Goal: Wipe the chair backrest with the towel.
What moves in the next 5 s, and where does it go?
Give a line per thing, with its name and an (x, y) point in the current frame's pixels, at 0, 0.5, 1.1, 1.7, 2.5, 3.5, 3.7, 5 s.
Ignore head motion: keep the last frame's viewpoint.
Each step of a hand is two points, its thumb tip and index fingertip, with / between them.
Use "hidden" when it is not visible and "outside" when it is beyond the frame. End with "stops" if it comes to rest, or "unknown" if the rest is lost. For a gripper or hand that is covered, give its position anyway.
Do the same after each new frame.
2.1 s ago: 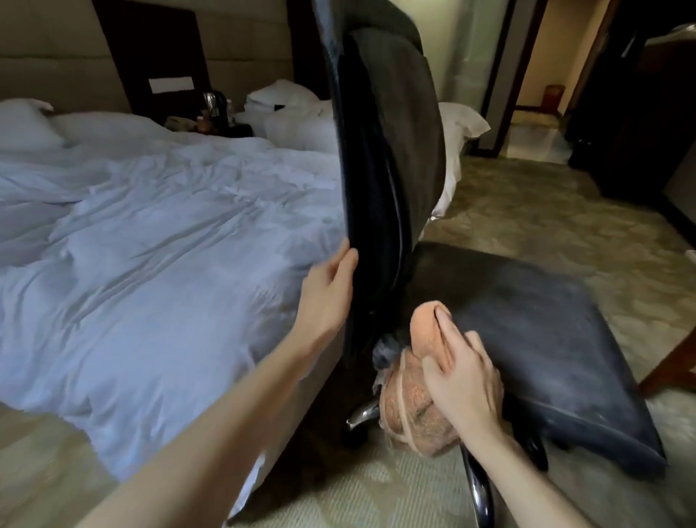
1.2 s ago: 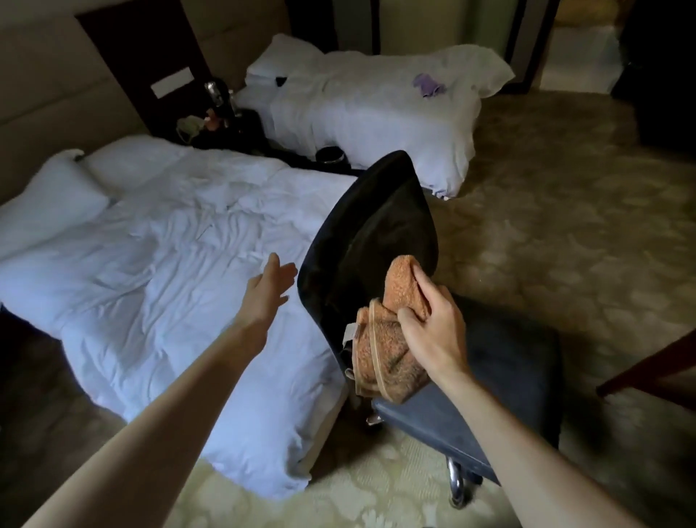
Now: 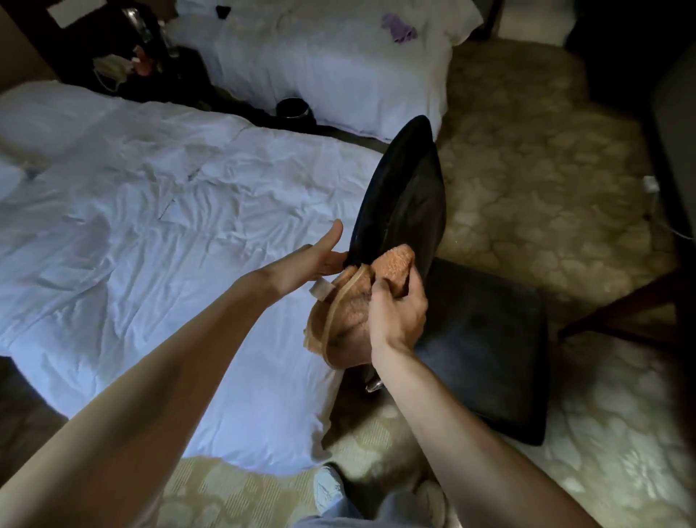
orange towel: (353, 310) (392, 235) (361, 218) (391, 173) (390, 168) (395, 154) (412, 141) (425, 129)
black swivel chair: (435, 299) (434, 300) (431, 291) (414, 286) (413, 286) (407, 292) (398, 300) (401, 302)
left hand: (345, 219)/(369, 269) (314, 197)/(351, 254) (323, 177)/(350, 231) (322, 166)/(352, 222) (351, 154)/(389, 196) (353, 127)/(396, 173) (354, 128)/(393, 169) (375, 116)/(394, 149)
right hand: (380, 278)/(409, 256) (423, 212)/(456, 201) (350, 208)/(401, 187) (407, 146)/(436, 151) (400, 146)/(429, 144) (404, 132)/(434, 129) (421, 107)/(446, 113) (438, 99)/(436, 102)

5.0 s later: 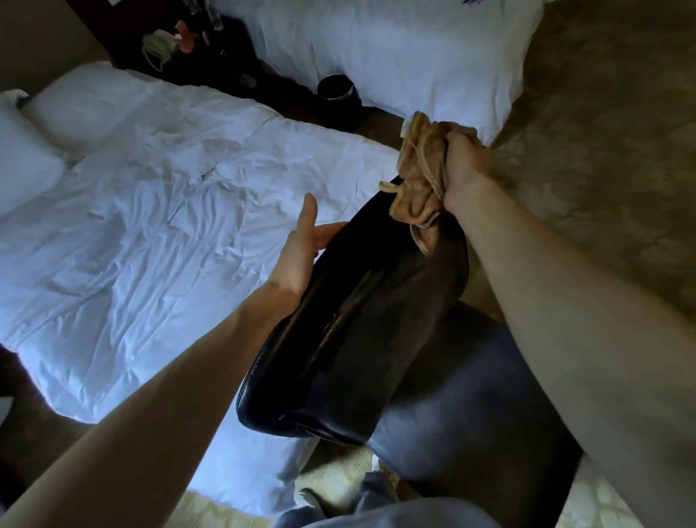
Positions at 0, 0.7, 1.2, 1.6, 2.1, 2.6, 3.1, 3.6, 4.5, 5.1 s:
orange towel: (424, 177) (388, 249) (409, 224) (434, 198) (393, 252) (359, 389) (328, 431) (347, 391) (308, 385) (312, 369)
black swivel chair: (402, 348) (390, 386) (389, 369) (400, 360) (393, 377) (383, 411) (378, 418) (378, 414) (416, 358) (423, 331)
left hand: (311, 194)/(356, 224) (316, 211)/(349, 257) (325, 210)/(321, 263) (334, 212)/(339, 259) (330, 205)/(340, 259) (320, 223)/(346, 252) (294, 298)/(313, 281) (299, 281)/(284, 321) (315, 248)/(307, 280) (383, 215)/(380, 204)
right hand: (443, 140)/(445, 139) (402, 200)/(401, 204) (417, 187)/(408, 191) (439, 162)/(436, 157) (387, 220)/(386, 226) (350, 361)/(354, 365) (313, 411)/(320, 413) (334, 374)/(341, 340) (296, 401)/(313, 354) (330, 393)/(309, 355)

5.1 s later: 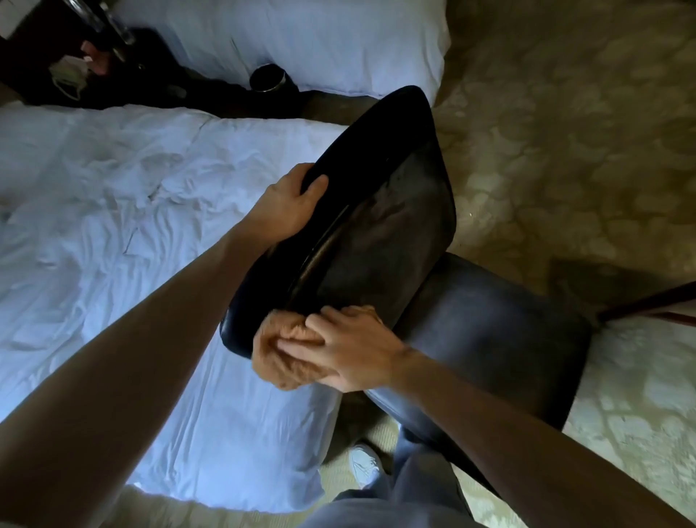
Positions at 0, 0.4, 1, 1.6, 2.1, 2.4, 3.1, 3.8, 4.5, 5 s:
orange towel: (291, 347) (377, 196) (415, 186) (452, 171) (361, 286) (335, 388) (312, 411) (329, 433) (390, 246) (431, 159)
black swivel chair: (391, 283) (389, 274) (394, 270) (405, 281) (395, 294) (394, 302) (384, 326) (383, 323) (384, 290) (395, 261)
left hand: (323, 176)/(320, 169) (322, 162)/(334, 159) (342, 148)/(345, 158) (343, 154)/(333, 161) (318, 179)/(312, 185) (317, 179)/(309, 192) (287, 232)/(276, 195) (294, 225)/(291, 192) (325, 181)/(316, 160) (329, 172)/(321, 149)
right hand: (315, 366)/(284, 334) (397, 219)/(376, 171) (397, 161)/(406, 156) (445, 148)/(460, 126) (341, 265)/(358, 227) (317, 393)/(324, 361) (300, 427)/(309, 394) (327, 432)/(332, 394) (389, 220)/(399, 198) (424, 127)/(438, 124)

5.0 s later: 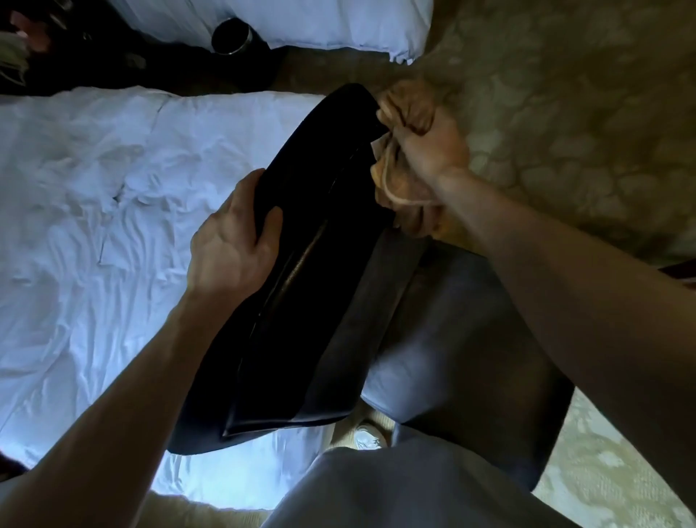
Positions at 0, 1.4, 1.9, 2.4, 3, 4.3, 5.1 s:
orange towel: (407, 159) (399, 238) (365, 260) (318, 440) (325, 449) (452, 229) (364, 357)
black swivel chair: (364, 305) (358, 358) (341, 361) (360, 367) (354, 397) (378, 306) (383, 281)
left hand: (272, 207)/(262, 175) (252, 299)/(217, 238) (241, 303)/(208, 248) (244, 297)/(212, 240) (228, 374)/(185, 314) (310, 213)/(267, 170) (309, 213)/(262, 163)
right hand: (395, 122)/(414, 113) (390, 212)/(408, 187) (347, 248)/(355, 213) (309, 451)/(310, 408) (311, 449)/(314, 408) (457, 204)/(492, 160) (352, 342)/(355, 301)

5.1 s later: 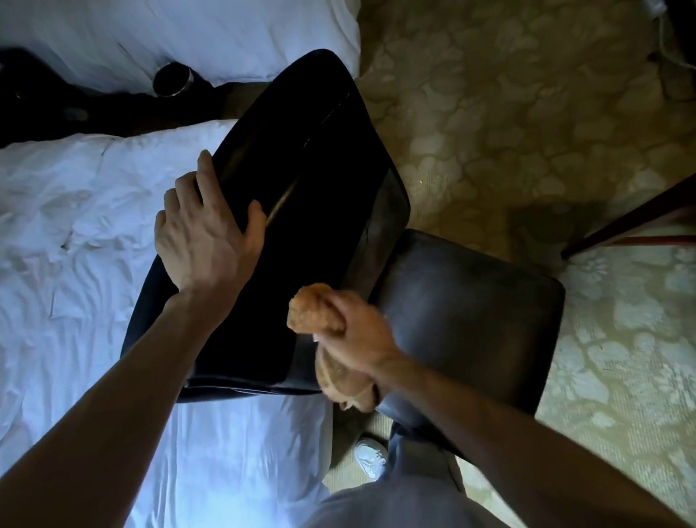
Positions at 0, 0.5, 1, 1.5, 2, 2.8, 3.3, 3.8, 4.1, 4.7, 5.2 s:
orange towel: (334, 345) (338, 281) (359, 326) (305, 467) (296, 423) (401, 229) (367, 270) (399, 213) (336, 333) (381, 255) (323, 442)
black swivel chair: (337, 261) (336, 268) (342, 292) (339, 336) (344, 335) (334, 284) (319, 261) (325, 247) (322, 248) (336, 271) (329, 294)
left hand: (251, 203)/(195, 160) (255, 205)/(193, 161) (234, 260)/(185, 193) (189, 344)/(137, 291) (200, 340)/(140, 287) (323, 234)/(315, 181) (332, 234)/(314, 186) (336, 226)/(325, 189) (333, 225)/(319, 190) (282, 289)/(282, 242) (283, 311)/(289, 260)
right hand: (319, 331)/(316, 291) (323, 264)/(331, 246) (352, 307)/(364, 270) (290, 453)/(302, 445) (291, 418)/(297, 383) (400, 208)/(404, 193) (364, 253)/(364, 248) (392, 192)/(392, 184) (329, 321)/(337, 318) (371, 239)/(375, 228) (311, 430)/(318, 417)

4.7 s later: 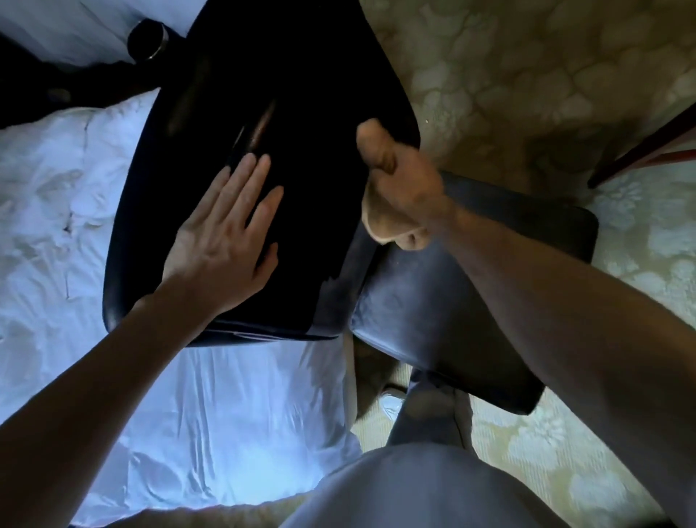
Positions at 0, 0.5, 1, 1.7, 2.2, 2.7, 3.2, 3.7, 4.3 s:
orange towel: (384, 189) (340, 391) (324, 335) (439, 183) (383, 254) (414, 149) (368, 329) (362, 285) (331, 331)
black swivel chair: (332, 207) (328, 234) (330, 236) (325, 190) (310, 190) (312, 193) (321, 201) (335, 224) (334, 247)
left hand: (274, 232)/(266, 178) (279, 257)/(279, 200) (279, 252)/(280, 200) (355, 181)/(362, 146) (345, 182)/(352, 149) (346, 181)/(354, 152) (347, 200)/(352, 169) (308, 287)/(314, 241) (312, 282)/(321, 234)
right hand: (370, 171)/(375, 159) (326, 380)/(333, 367) (309, 324)/(317, 294) (431, 154)/(435, 155) (364, 241)/(371, 228) (403, 123)/(404, 111) (352, 311)/(356, 296) (353, 278)/(353, 253) (322, 332)/(326, 298)

